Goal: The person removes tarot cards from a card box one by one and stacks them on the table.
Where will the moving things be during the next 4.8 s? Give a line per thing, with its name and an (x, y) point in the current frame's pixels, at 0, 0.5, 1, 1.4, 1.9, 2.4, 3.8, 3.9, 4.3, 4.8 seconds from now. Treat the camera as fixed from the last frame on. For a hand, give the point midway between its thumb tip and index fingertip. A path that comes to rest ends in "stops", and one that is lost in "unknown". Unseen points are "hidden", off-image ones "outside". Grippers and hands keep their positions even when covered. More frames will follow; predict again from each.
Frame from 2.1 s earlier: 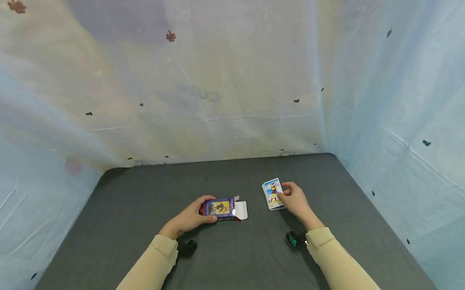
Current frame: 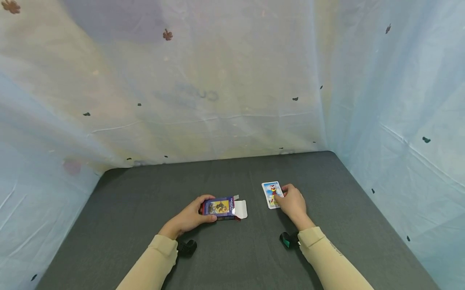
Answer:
right hand: (277, 194) (277, 193) (277, 194) (276, 193) (251, 194) (237, 201) (233, 209) (233, 209) (235, 207) (237, 204)

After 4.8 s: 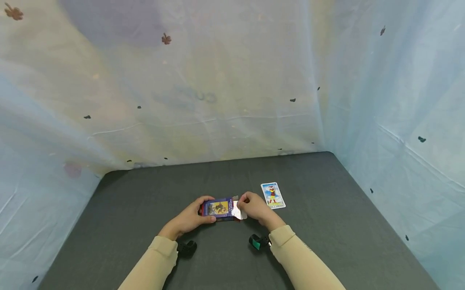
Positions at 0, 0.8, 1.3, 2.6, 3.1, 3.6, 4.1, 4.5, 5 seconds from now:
yellow tarot card with red-robed figure: hidden hidden hidden (242, 205) (244, 207) (243, 207) (245, 210) (247, 212) (249, 212)
right hand: (236, 205) (231, 209) (232, 210) (247, 202) (247, 201) (238, 201) (242, 205) (245, 208) (252, 209)

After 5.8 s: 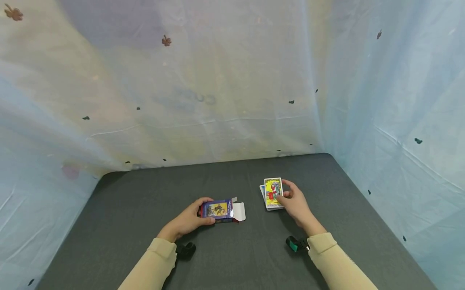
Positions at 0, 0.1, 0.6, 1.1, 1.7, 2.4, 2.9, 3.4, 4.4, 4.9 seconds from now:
right hand: (277, 189) (277, 189) (274, 189) (273, 190) (276, 194) (276, 195) (275, 195) (275, 194) (250, 196) (236, 205)

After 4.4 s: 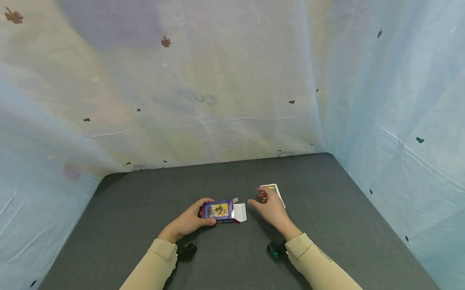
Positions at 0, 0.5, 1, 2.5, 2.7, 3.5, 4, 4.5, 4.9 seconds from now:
tarot card with red-winged angel: hidden hidden hidden (238, 211) (239, 210) (245, 212) (246, 214) stops
right hand: (250, 196) (237, 205) (231, 209) (239, 210) (242, 207) (248, 204) (243, 210) stops

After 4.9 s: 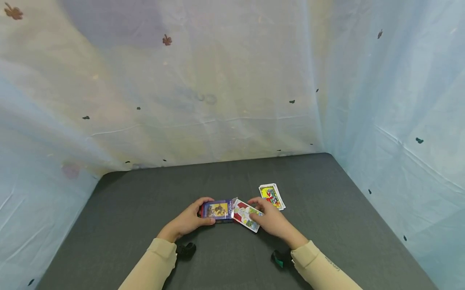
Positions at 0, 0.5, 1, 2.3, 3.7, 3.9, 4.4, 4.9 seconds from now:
tarot card with red-winged angel: (248, 215) (265, 198) (270, 195) (272, 198) (272, 196) (271, 193) stops
right hand: (245, 209) (265, 194) (271, 190) (275, 198) (271, 194) (269, 190) stops

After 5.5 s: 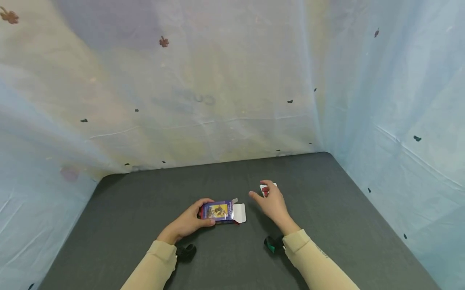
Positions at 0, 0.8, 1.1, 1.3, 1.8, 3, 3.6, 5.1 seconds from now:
gray tarot card with red-robed figure: hidden hidden hidden hidden hidden (236, 210) (241, 208) (246, 216)
right hand: (253, 188) (235, 205) (233, 209) (233, 210) (231, 212) (235, 213) (246, 206) (244, 211)

